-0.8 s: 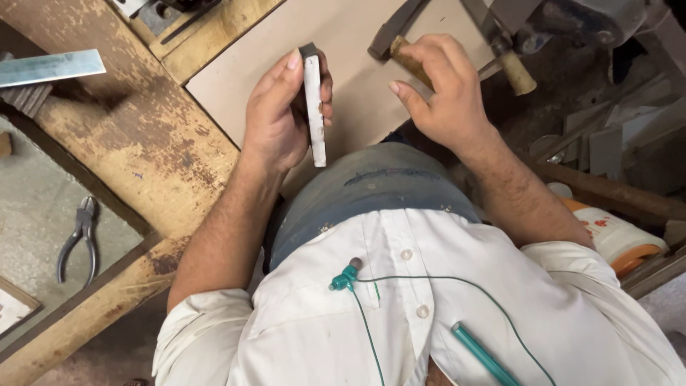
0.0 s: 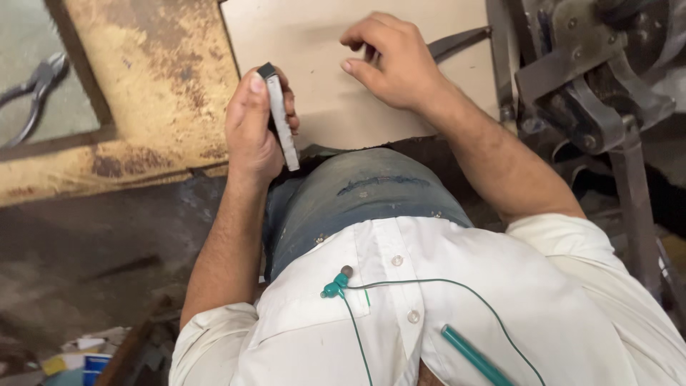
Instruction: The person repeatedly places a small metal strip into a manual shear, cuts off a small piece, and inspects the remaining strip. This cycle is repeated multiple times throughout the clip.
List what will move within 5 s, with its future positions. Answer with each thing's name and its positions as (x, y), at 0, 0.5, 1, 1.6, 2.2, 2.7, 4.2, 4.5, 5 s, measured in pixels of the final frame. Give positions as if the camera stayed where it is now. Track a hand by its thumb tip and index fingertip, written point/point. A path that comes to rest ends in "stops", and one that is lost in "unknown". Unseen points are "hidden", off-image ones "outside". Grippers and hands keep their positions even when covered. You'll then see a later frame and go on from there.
dark bent metal strip: (269, 102) (236, 99) (248, 77) (302, 78) (309, 85) (310, 87) (313, 81) (304, 55) (325, 63)
white-faced wooden strip: (283, 122) (249, 121) (254, 108) hidden hidden hidden hidden (317, 71) (339, 65)
thin needle file: hidden hidden hidden (318, 61) (331, 75) (331, 74) hidden (379, 33) (379, 33)
left hand: (254, 78)/(286, 84) (213, 79)/(249, 85) (231, 64)/(267, 77) (293, 83)/(308, 89) (304, 88)/(316, 95) (306, 90)/(314, 99) (301, 87)/(319, 88) (293, 39)/(303, 25) (329, 69)/(325, 69)

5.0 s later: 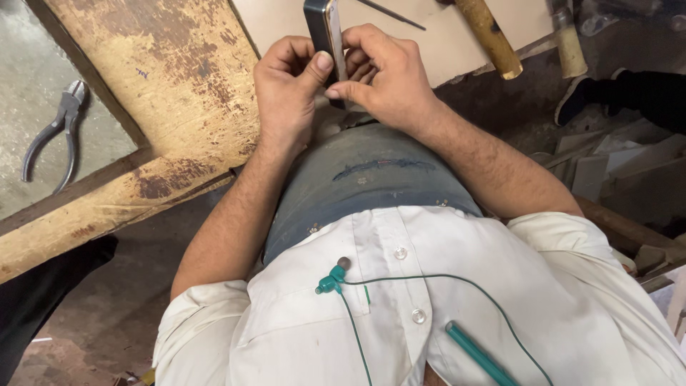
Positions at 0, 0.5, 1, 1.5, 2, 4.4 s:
dark bent metal strip: (322, 48) (321, 52) (324, 56) (343, 39) (314, 38) (445, 26)
white-faced wooden strip: (338, 48) (338, 54) (344, 59) (364, 41) (364, 47) (510, 22)
left hand: (327, 54)/(323, 54) (323, 52)/(318, 57) (337, 53)/(322, 51) (345, 84)/(335, 68) (327, 88)/(321, 71) (448, 17)/outside
right hand: (328, 89)/(339, 47) (333, 90)/(340, 55) (339, 91)/(349, 60) (353, 62)/(362, 40) (357, 68)/(364, 42) unknown

